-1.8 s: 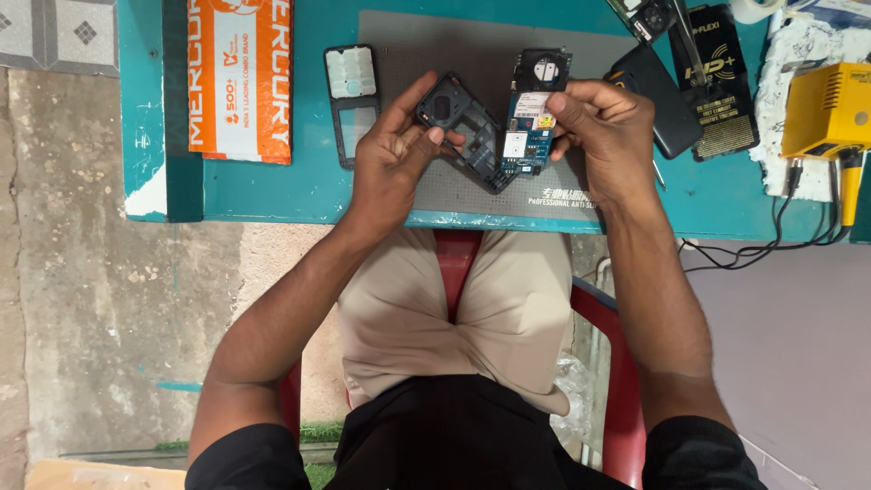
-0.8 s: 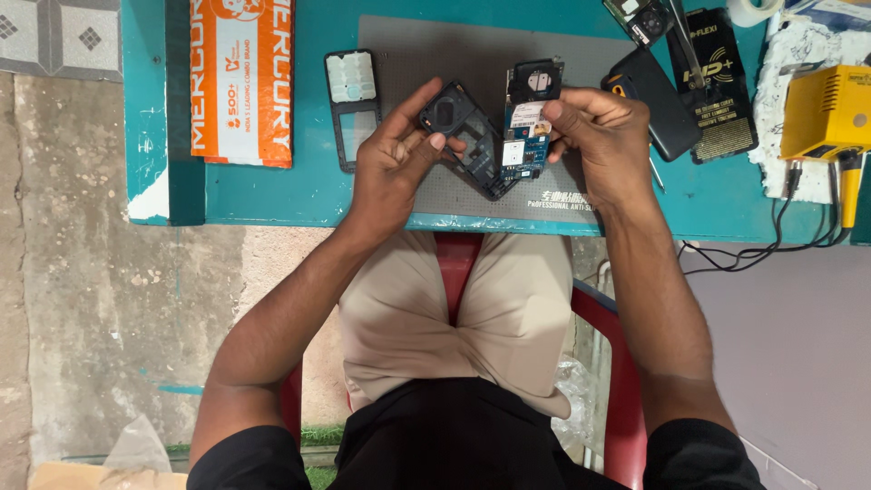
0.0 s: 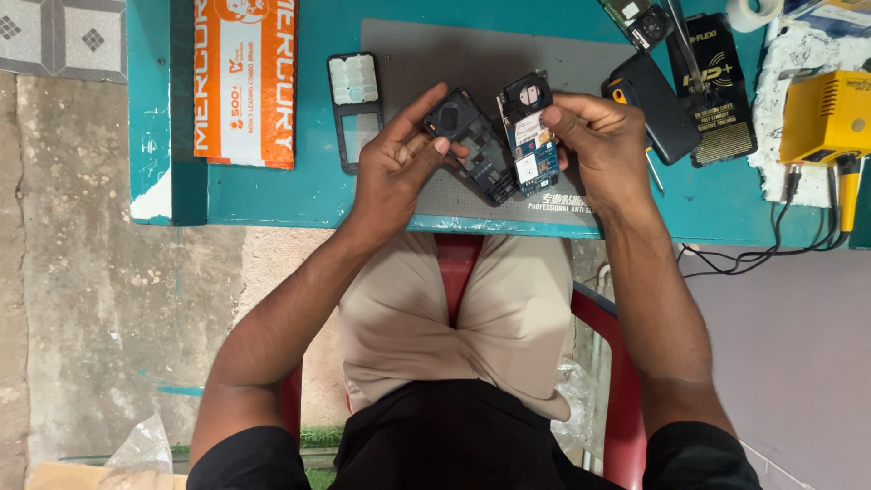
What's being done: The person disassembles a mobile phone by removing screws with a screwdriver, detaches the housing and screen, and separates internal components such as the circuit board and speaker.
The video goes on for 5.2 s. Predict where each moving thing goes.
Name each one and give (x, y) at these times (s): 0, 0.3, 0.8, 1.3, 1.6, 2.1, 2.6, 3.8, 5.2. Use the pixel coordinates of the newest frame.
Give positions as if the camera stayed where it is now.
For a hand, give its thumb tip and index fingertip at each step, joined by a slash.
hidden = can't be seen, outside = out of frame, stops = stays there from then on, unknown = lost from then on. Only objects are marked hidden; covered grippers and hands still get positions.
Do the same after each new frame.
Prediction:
black phone inner frame: (471, 146) (471, 145) (477, 146) (479, 147) (479, 148) (482, 149) (484, 148) (259, 59) (284, 85)
blue circuit board: (529, 133) (528, 133) (530, 144) (546, 152) (545, 153) (545, 135) (546, 125) (497, 129) (499, 137)
left hand: (447, 143)/(441, 87) (447, 143)/(441, 87) (448, 144)/(447, 88) (447, 144)/(448, 90) (446, 144)/(446, 91) (449, 145)/(443, 90) (448, 144)/(442, 90) (216, 51)/outside (352, 112)/(350, 95)
right hand: (547, 110)/(538, 101) (544, 113)/(539, 101) (549, 126)/(543, 111) (563, 137)/(552, 128) (563, 142)/(550, 130) (560, 109)/(550, 99) (560, 98)/(550, 94) (500, 135)/(504, 97) (504, 134)/(508, 109)

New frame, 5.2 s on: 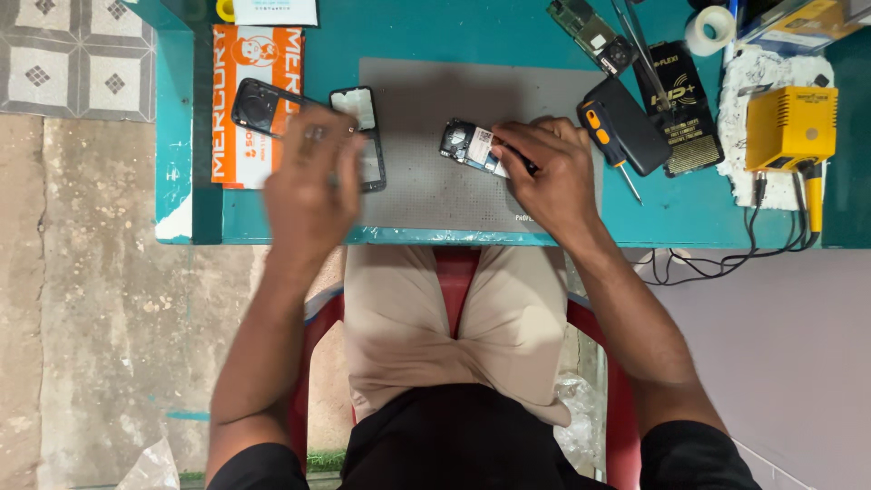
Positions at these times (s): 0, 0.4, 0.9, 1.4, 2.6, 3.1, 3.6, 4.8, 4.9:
green circuit board with speaker: (591, 33) (591, 33) (585, 16) (587, 28) (583, 26) (559, 34) (479, 157) (463, 164) (463, 163)
left hand: (356, 134)/(354, 119) (444, 193)/(455, 173) (444, 204)/(457, 184) (443, 204)/(456, 182) (418, 156)/(428, 124) (477, 172)/(463, 117) (479, 172)/(487, 149) (472, 180)/(461, 143) (474, 181)/(460, 143)
right hand: (494, 151)/(496, 129) (577, 92)/(575, 75) (616, 61)/(614, 39) (607, 72)/(618, 42) (599, 67)/(618, 18) (575, 80)/(619, 7) (513, 191)/(527, 125) (507, 199)/(501, 176) (506, 198)/(502, 175)

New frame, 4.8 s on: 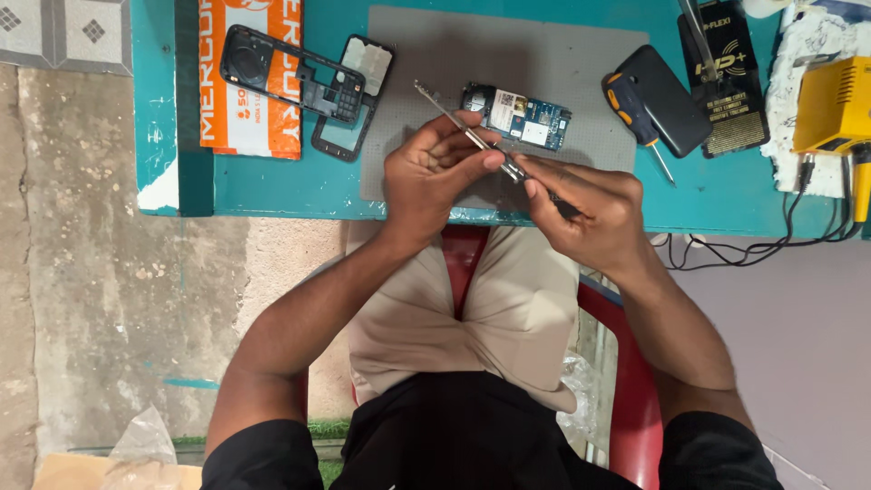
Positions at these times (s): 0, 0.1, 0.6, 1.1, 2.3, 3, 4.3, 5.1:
left hand: (491, 159)/(479, 117) (492, 161)/(479, 117) (500, 169)/(480, 119) (506, 173)/(489, 131) (511, 181)/(501, 145) (501, 179)/(491, 131) (481, 175)/(501, 122) (464, 148)/(490, 99)
right hand: (529, 182)/(524, 156) (527, 182)/(525, 156) (526, 189)/(526, 165) (531, 183)/(532, 168) (521, 178)/(527, 168) (523, 183)/(529, 163) (564, 140)/(558, 124) (550, 155)/(560, 123)

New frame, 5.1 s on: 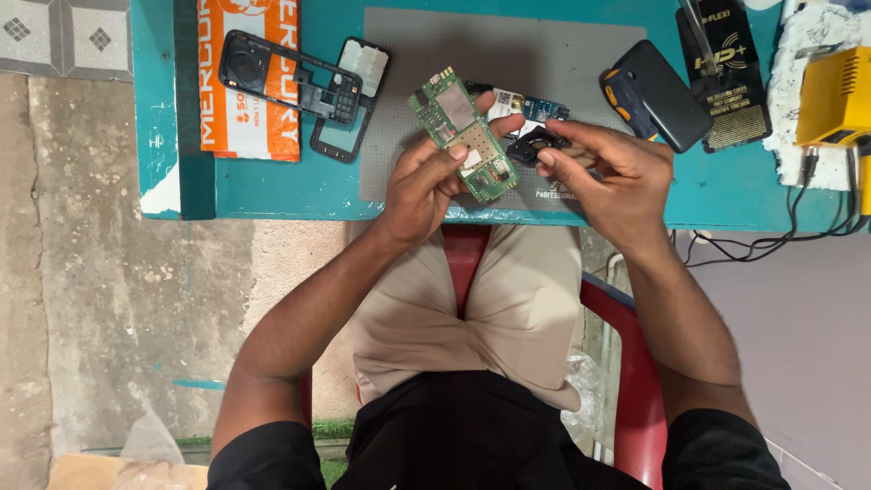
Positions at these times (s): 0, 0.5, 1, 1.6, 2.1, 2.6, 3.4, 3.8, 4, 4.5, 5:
blue circuit board: (517, 110) (517, 110) (517, 110) (513, 114) (550, 54) (546, 48) stops
green circuit board with speaker: (464, 136) (460, 134) (445, 122) (385, 90) (429, 104) (435, 104) (441, 104) (445, 104) stops
left hand: (459, 148)/(485, 98) (454, 140)/(477, 102) (440, 128)/(466, 92) (385, 101)/(397, 57) (424, 110)/(440, 82) (435, 115)/(445, 82) (443, 128)/(454, 90) (447, 129)/(458, 98) (446, 127)/(457, 97) (451, 128)/(454, 90) (450, 134)/(464, 96)
right hand: (546, 153)/(556, 120) (534, 169)/(547, 126) (539, 164)/(559, 97) (523, 152)/(552, 74) (563, 92)/(601, 18) (511, 155)/(554, 73) (477, 200)/(504, 132) (478, 205)/(499, 139) (477, 205)/(497, 140) (476, 204)/(495, 142) (500, 176)/(508, 131)

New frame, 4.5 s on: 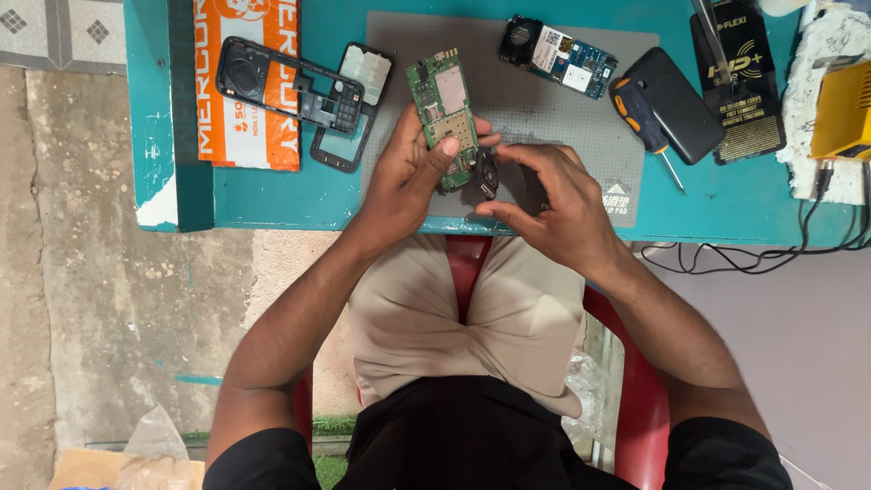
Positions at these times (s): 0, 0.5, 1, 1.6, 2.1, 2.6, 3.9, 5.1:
blue circuit board: (558, 57) (558, 57) (558, 57) (558, 57) (562, 56) (581, 83) (595, 248) (594, 251)
green circuit board with speaker: (446, 118) (452, 117) (458, 120) (436, 105) (445, 95) (456, 79) (446, 105) (446, 105)
left hand: (455, 140)/(460, 98) (455, 147)/(471, 105) (461, 157)/(470, 106) (445, 121)/(451, 87) (468, 118)/(432, 61) (472, 124)/(440, 59) (501, 255)/(529, 206) (502, 254)/(527, 217)
right hand: (480, 216)/(502, 154) (506, 189)/(515, 143) (525, 171)/(517, 142) (532, 150)/(527, 133) (563, 111)/(594, 40) (570, 117)/(655, 46) (587, 284)/(817, 243) (588, 283)/(810, 253)

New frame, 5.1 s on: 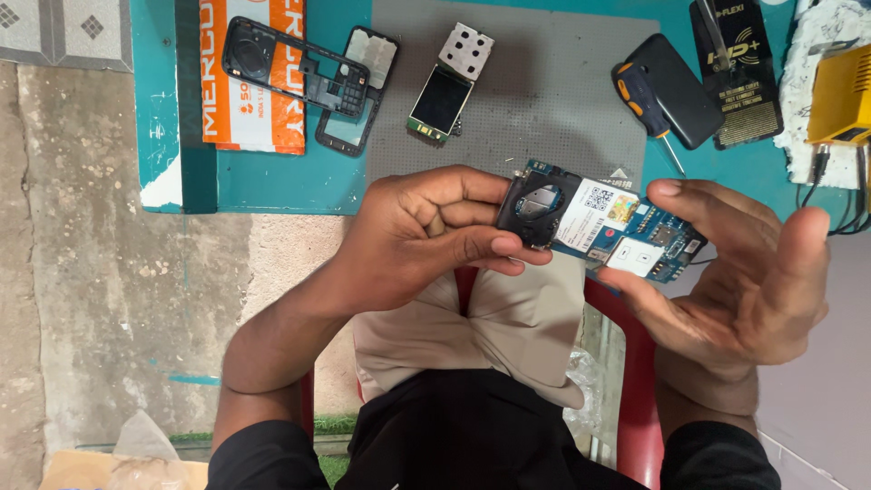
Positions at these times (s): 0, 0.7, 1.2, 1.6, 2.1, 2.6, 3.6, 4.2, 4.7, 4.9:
blue circuit board: (599, 223) (601, 233) (601, 229) (592, 223) (590, 215) (580, 238) (565, 232) (561, 239) (563, 249) (562, 252)
left hand: (505, 232)/(529, 196) (501, 215)/(526, 193) (500, 213)/(528, 189) (498, 219)/(525, 187) (500, 235)/(524, 191) (510, 279)/(535, 231) (530, 267)/(544, 215) (515, 268)/(551, 226) (527, 249)/(548, 211) (531, 247)/(544, 209)
right hand: (589, 263)/(815, 211) (582, 312)/(801, 211) (589, 303)/(721, 217) (581, 283)/(638, 222) (572, 254)/(617, 223) (579, 238)/(632, 250) (526, 263)/(607, 211) (537, 246)/(592, 215) (553, 277)/(579, 193) (557, 277)/(575, 193)

